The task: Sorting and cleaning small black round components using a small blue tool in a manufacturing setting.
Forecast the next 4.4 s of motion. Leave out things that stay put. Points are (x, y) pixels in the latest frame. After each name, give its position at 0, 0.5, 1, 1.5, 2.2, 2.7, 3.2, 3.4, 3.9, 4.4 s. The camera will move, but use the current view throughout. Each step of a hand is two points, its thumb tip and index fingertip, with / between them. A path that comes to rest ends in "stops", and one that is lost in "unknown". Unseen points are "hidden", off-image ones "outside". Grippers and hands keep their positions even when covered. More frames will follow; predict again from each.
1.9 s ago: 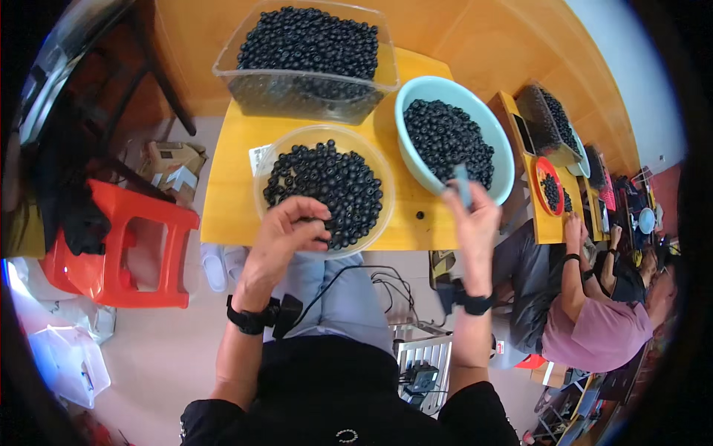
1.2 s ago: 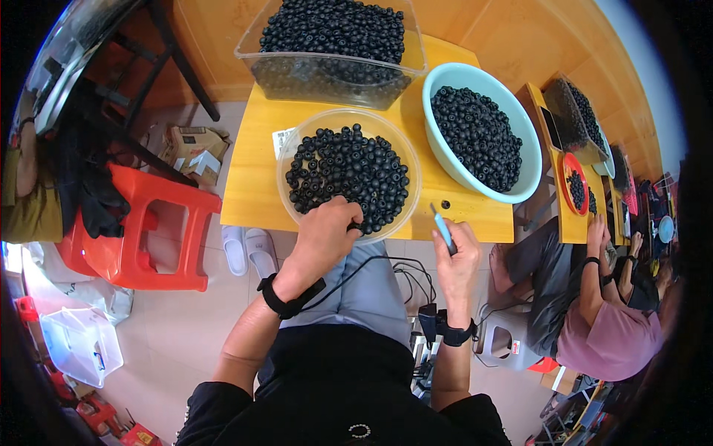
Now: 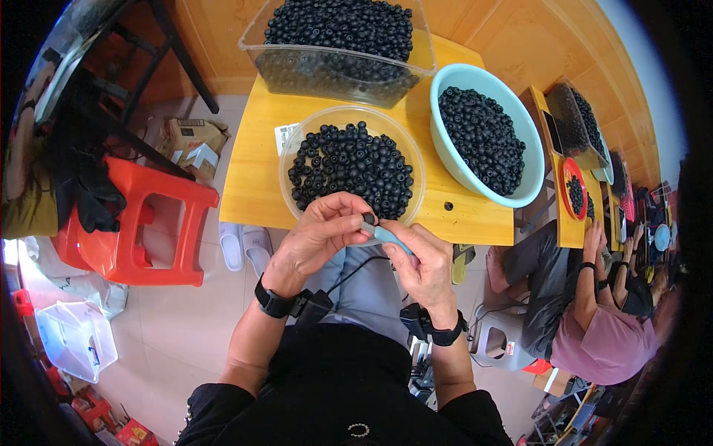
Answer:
small blue-handled knife: (387, 236) (389, 234) (385, 210) (398, 232) (506, 186) (511, 180) (512, 181) (511, 181) (413, 227) (393, 232)
left hand: (357, 218)/(364, 207) (358, 217)/(363, 210) (351, 212)/(352, 210) (367, 220)/(369, 208) (344, 193)/(345, 181) (355, 202)/(357, 188) (355, 214)/(360, 200) (352, 206)/(356, 193) (359, 207)/(367, 197) (364, 212)/(373, 203)
right hand: (385, 247)/(388, 225) (388, 245)/(391, 223) (395, 222)/(395, 204) (383, 240)/(387, 214) (486, 190)/(489, 180) (500, 184)/(506, 176) (500, 183)/(504, 180) (501, 183)/(505, 179) (419, 231)/(417, 214) (395, 243)/(397, 223)

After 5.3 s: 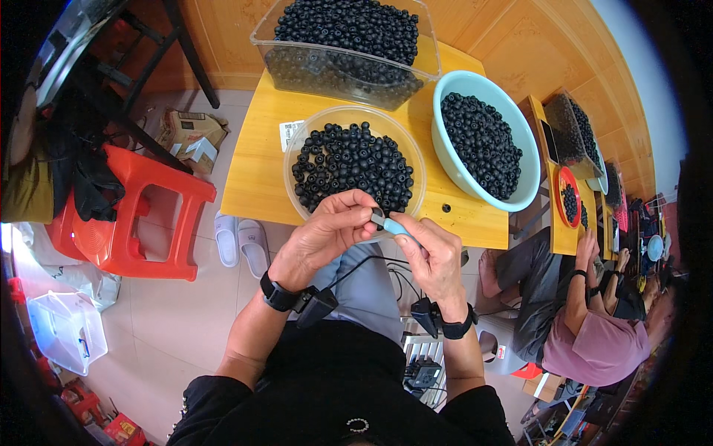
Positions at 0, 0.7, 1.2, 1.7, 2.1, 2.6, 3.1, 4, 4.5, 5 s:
small blue-handled knife: (396, 227) (409, 217) (399, 231) (519, 181) (510, 182) (508, 183) (510, 182) (389, 224) (388, 221) (407, 203)
small black round bead: (378, 213) (373, 215) (383, 236) hidden hidden hidden hidden hidden hidden hidden
small black round bead: hidden hidden hidden hidden hidden hidden (358, 189) (373, 206) (374, 208) (361, 221)
left hand: (365, 209)/(371, 204) (363, 212)/(367, 202) (377, 232)/(379, 215) (347, 192)/(347, 186) (365, 213)/(371, 200) (365, 213)/(368, 202) (355, 191)/(359, 178) (361, 203)/(371, 194) (361, 206)/(369, 199) (350, 214)/(358, 208)
right hand: (397, 236)/(397, 217) (398, 225)/(400, 205) (382, 242)/(382, 231) (505, 183)/(510, 176) (497, 186)/(501, 184) (497, 186)/(500, 187) (499, 186)/(501, 186) (389, 235)/(393, 214) (391, 233)/(394, 212) (412, 214)/(412, 199)

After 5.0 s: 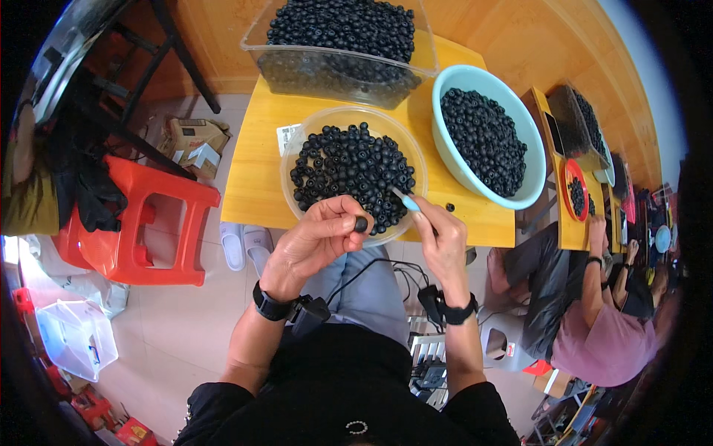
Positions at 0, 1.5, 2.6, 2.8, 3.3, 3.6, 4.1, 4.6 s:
small blue-handled knife: (409, 203) (488, 163) (471, 166) (478, 167) (487, 170) (488, 168) (406, 224) (396, 225)
small black round bead: hidden hidden hidden hidden (353, 169) (359, 179) (379, 206) (379, 208)
left hand: (348, 217)/(357, 211) (360, 198)/(358, 185) (339, 184)/(342, 167) (345, 183)/(348, 166) (352, 166)/(355, 160) (353, 177)/(361, 165) (366, 205)/(374, 194) (365, 207)/(374, 197)
right hand: (414, 214)/(413, 199) (480, 177)/(488, 163) (474, 180)/(480, 177) (479, 181)/(485, 177) (488, 179)/(492, 175) (488, 177)/(493, 173) (409, 234)/(410, 214) (398, 237)/(401, 215)

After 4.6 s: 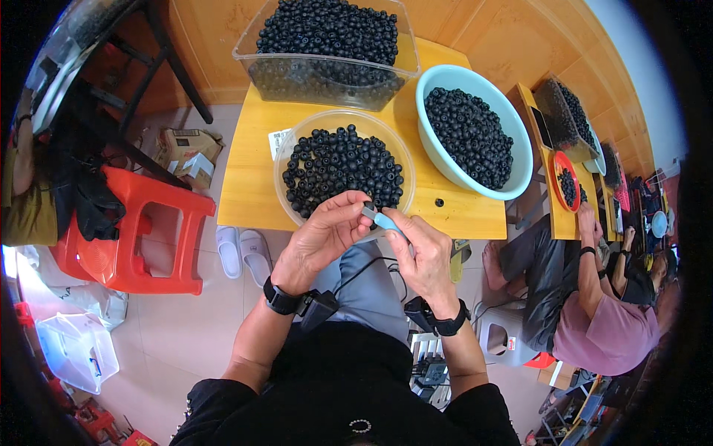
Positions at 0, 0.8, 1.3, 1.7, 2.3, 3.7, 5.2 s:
small blue-handled knife: (385, 222) (399, 209) (392, 225) (395, 219) (514, 132) (377, 223) (398, 228)
small black round bead: (369, 206) (360, 209) (375, 235) (379, 238) hidden hidden hidden
small black round bead: hidden hidden hidden hidden hidden (362, 208) (381, 239)
left hand: (355, 206)/(364, 196) (348, 205)/(355, 197) (368, 232)/(370, 217) (374, 236)/(374, 221) (333, 188)/(331, 181) (349, 204)/(357, 196) (372, 236)/(374, 221)
right hand: (388, 234)/(390, 212) (390, 213)/(390, 199) (375, 241)/(372, 229) (379, 239)/(373, 233) (488, 140)/(491, 128) (379, 231)/(381, 215) (381, 248)/(381, 237)

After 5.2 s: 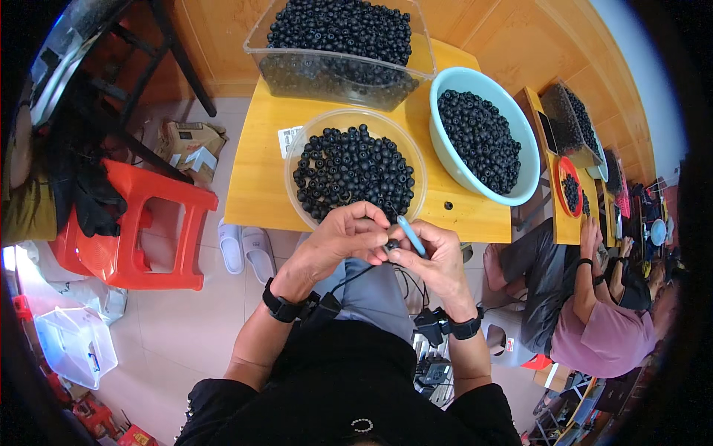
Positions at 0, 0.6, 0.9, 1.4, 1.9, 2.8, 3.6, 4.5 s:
small blue-handled knife: (410, 234) (471, 213) (436, 237) (412, 252) (411, 251) (387, 229) (405, 212) (479, 176)
small black round bead: hidden hidden hidden hidden (346, 192) (369, 212) (362, 221) hidden
left hand: (385, 242)/(386, 226) (342, 186)/(351, 178) (342, 187)/(350, 177) (340, 191)/(347, 181) (337, 187)/(347, 178) (358, 212)/(365, 199) (353, 218)/(353, 213) (349, 213)/(348, 203)
right hand: (392, 253)/(393, 242) (453, 216)/(453, 209) (420, 241)/(420, 234) (401, 254)/(402, 246) (400, 255)/(400, 247) (386, 238)/(388, 220) (403, 217)/(405, 203) (456, 189)/(459, 173)

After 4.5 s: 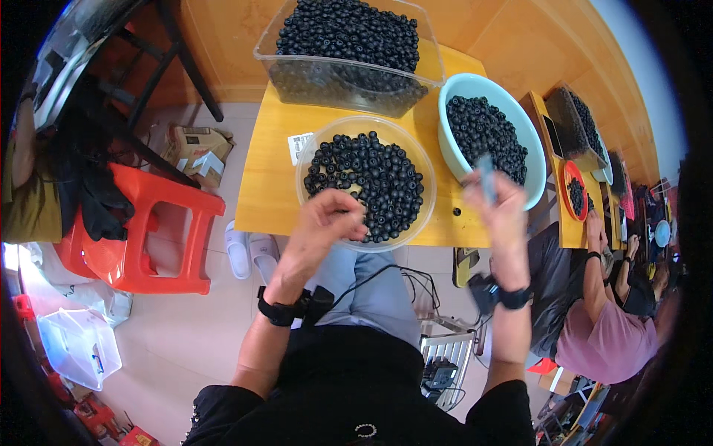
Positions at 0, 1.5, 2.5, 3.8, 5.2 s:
small blue-handled knife: (487, 180) (412, 234) (414, 214) (401, 236) (435, 242)
small black round bead: hidden (383, 216) (375, 240) (381, 231) hidden
left hand: (359, 217)/(358, 207) (371, 214)/(381, 203) (364, 234)/(368, 230) (374, 232)/(375, 217) (359, 202)/(362, 193)
right hand: (465, 192)/(467, 176) (409, 242)/(412, 223) (419, 222)/(418, 207) (393, 243)/(399, 218) (427, 246)/(432, 236)

